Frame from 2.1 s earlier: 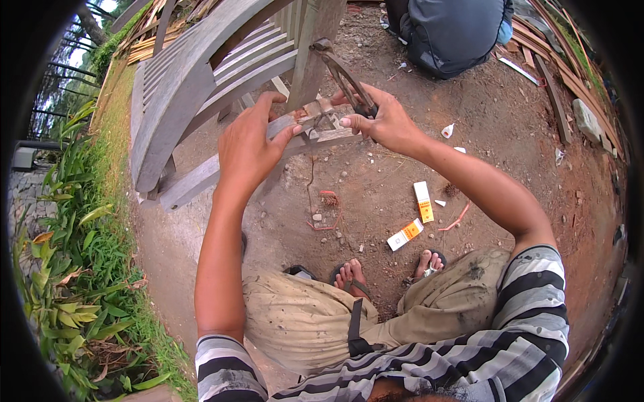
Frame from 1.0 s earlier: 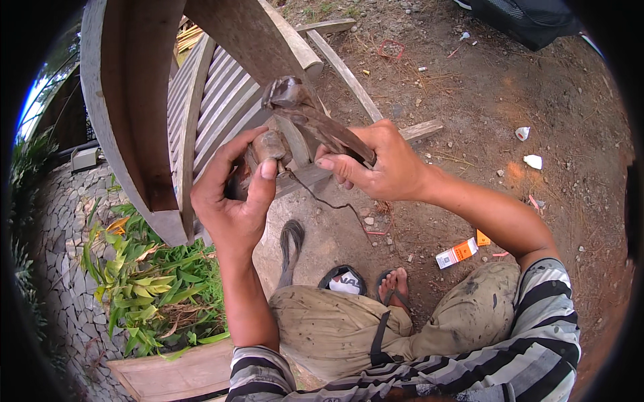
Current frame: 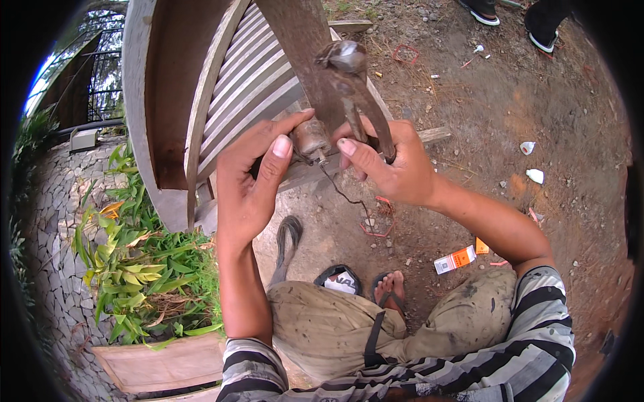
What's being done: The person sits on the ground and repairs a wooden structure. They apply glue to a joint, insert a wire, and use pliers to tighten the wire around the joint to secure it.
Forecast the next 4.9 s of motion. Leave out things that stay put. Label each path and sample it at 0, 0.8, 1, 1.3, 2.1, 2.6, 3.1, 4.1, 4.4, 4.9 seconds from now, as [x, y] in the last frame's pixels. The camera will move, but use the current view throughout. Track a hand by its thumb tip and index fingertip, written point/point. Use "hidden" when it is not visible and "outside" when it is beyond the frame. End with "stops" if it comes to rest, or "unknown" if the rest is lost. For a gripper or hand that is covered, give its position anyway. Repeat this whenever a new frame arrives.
rusty pincer pliers: [358, 100] [376, 192] [366, 193] [356, 193] [327, 201] [310, 196] [306, 190] [299, 186] stops
piece of thin wire: [344, 196] [344, 196] [344, 196] [344, 196] [303, 228] [286, 213] [276, 209] [266, 208] [293, 162] [294, 158]
curved wooden chair arm: [277, 161] [261, 183] [254, 183] [253, 179] [263, 169] [270, 163] [276, 162] [263, 151] [259, 160] [258, 159]
left hand: [304, 144]/[301, 116] [305, 120]/[306, 122] [305, 119]/[305, 120] [297, 125]/[301, 125] [291, 126]/[299, 124] [299, 129]/[301, 119] [305, 126]/[309, 118] [262, 155]/[263, 150] [283, 171]/[262, 140] [281, 167]/[261, 145]
right hand: [346, 144]/[341, 143] [391, 244]/[357, 205] [386, 246]/[343, 209] [380, 227]/[332, 208] [321, 237]/[313, 238] [291, 223]/[291, 220] [284, 212]/[284, 210] [277, 208]/[278, 208] [275, 207]/[275, 208] [273, 205]/[269, 203]

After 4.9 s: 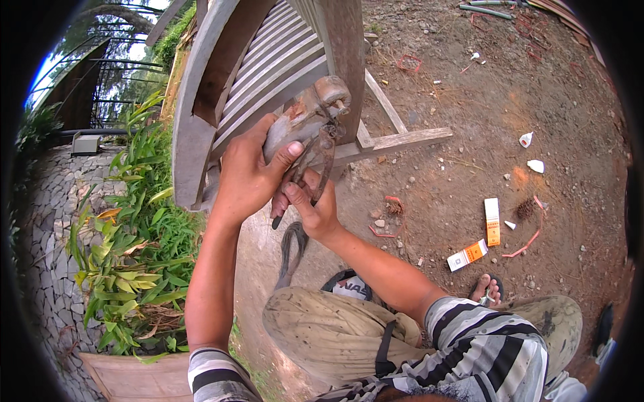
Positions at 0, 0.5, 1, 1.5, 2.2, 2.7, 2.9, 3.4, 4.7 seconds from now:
rusty pincer pliers: [317, 167] [339, 153] [353, 140] [369, 145] [359, 149] [351, 158] [358, 155] [349, 157] [343, 160]
piece of thin wire: [312, 139] [327, 122] [345, 106] [351, 96] [344, 98] [342, 107] stops
left hand: [300, 143]/[279, 126] [302, 142]/[282, 127] [388, 126]/[366, 139] [392, 112]/[385, 144] [393, 137]/[367, 161] [271, 160]/[321, 111] [309, 178]/[304, 147] [296, 144]/[267, 138] [297, 141]/[268, 138]
right hand: [289, 184]/[282, 187] [333, 159]/[338, 151] [339, 164]/[349, 151] [405, 187]/[417, 159] [360, 208]/[354, 194] [327, 198]/[332, 201] [331, 194]/[334, 197] [318, 195]/[324, 201] [310, 192]/[314, 198]

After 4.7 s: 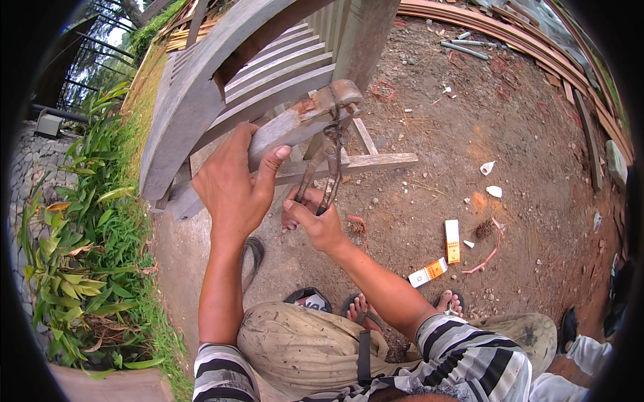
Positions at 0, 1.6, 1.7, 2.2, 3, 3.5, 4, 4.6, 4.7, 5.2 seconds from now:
rusty pincer pliers: [323, 173] [342, 151] [343, 146] [349, 140] [337, 165] [339, 164] [342, 161] [347, 153] [345, 145] [347, 141]
piece of thin wire: [335, 121] [340, 104] [341, 102] [349, 106] [327, 111] [325, 115] [325, 110] [330, 107] [332, 104] [340, 102]
left hand: [290, 145]/[256, 138] [378, 140]/[358, 141] [379, 134]/[361, 140] [367, 118]/[365, 138] [369, 140]/[347, 159] [375, 143]/[346, 160] [375, 154]/[338, 159] [391, 142]/[360, 146] [380, 128]/[361, 145] [368, 132]/[361, 151]
right hand: [285, 203]/[288, 209] [332, 173]/[341, 171] [331, 174]/[341, 171] [329, 186]/[343, 168] [345, 232]/[347, 230] [331, 226]/[338, 222] [330, 208]/[343, 209] [338, 187]/[342, 182] [339, 185]/[345, 179] [340, 177]/[349, 172]

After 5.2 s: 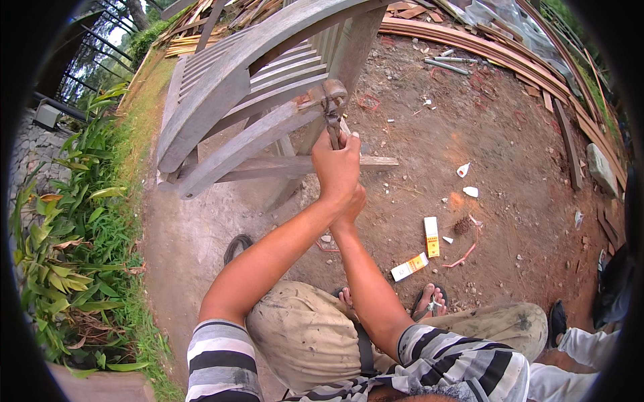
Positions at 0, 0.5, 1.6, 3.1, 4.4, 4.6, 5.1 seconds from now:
rusty pincer pliers: [335, 141] [335, 140] [341, 152] [334, 166] [391, 182] [424, 174] [383, 223]
piece of thin wire: [330, 109] [331, 108] [327, 114] [331, 120] [351, 155] stops
curved wooden chair arm: [252, 137] [252, 137] [252, 137] [277, 133] [268, 140] [271, 140] [273, 134]
left hand: [354, 131]/[347, 147] [356, 127]/[347, 150] [368, 132]/[362, 149] [311, 136]/[314, 99] [313, 127]/[320, 99] [311, 127]/[318, 100] [307, 127]/[316, 100]
right hand: [328, 174]/[336, 170] [322, 179]/[337, 170] [341, 182]/[355, 171] [322, 197]/[343, 170] [398, 192]/[379, 175] [423, 178]/[415, 164] [387, 151]/[387, 142]

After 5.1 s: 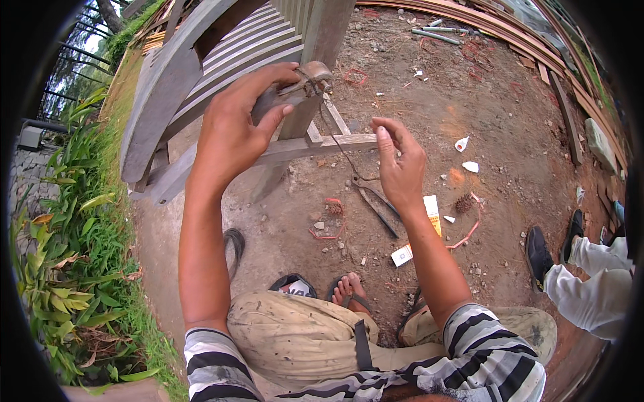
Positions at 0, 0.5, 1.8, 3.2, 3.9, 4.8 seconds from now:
piece of thin wire: [337, 144] [331, 145] [431, 95] [388, 104] [359, 229] [356, 208]
curved wooden chair arm: [247, 121] [240, 119] [237, 138] [232, 162] stops
left hand: [284, 108]/[292, 77] [286, 102]/[290, 71] [300, 106]/[302, 87] [310, 89]/[322, 90] [353, 231]/[353, 210] [336, 228]/[342, 225]
right hand: [380, 128]/[379, 118] [345, 179]/[344, 152] [459, 122]/[452, 111] [431, 129]/[425, 126] [409, 224]/[403, 216] [396, 214]/[400, 211]

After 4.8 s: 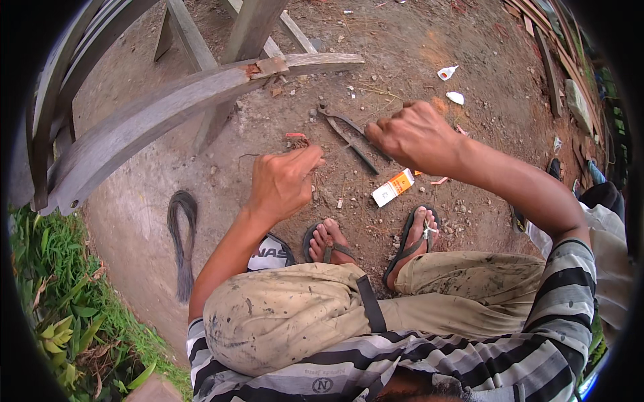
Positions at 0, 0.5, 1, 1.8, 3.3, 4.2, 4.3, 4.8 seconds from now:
piece of thin wire: [342, 149] [334, 162] [336, 160] [338, 147] [251, 33] [246, 70] [253, 70] [269, 109]
curved wooden chair arm: [156, 111] [156, 111] [156, 111] [156, 111] [157, 84] stops
left hand: [306, 173]/[314, 169] [309, 182]/[317, 177] [298, 170]/[302, 165] [323, 164]/[323, 167] [224, 58]/outside [247, 34]/outside [248, 35]/outside [247, 35]/outside
right hand: [385, 151]/[391, 147] [361, 137]/[372, 135] [377, 176]/[378, 168] [378, 133]/[366, 122] outside [267, 41]/[264, 47] [286, 38]/[260, 47] [268, 49]/[243, 57]

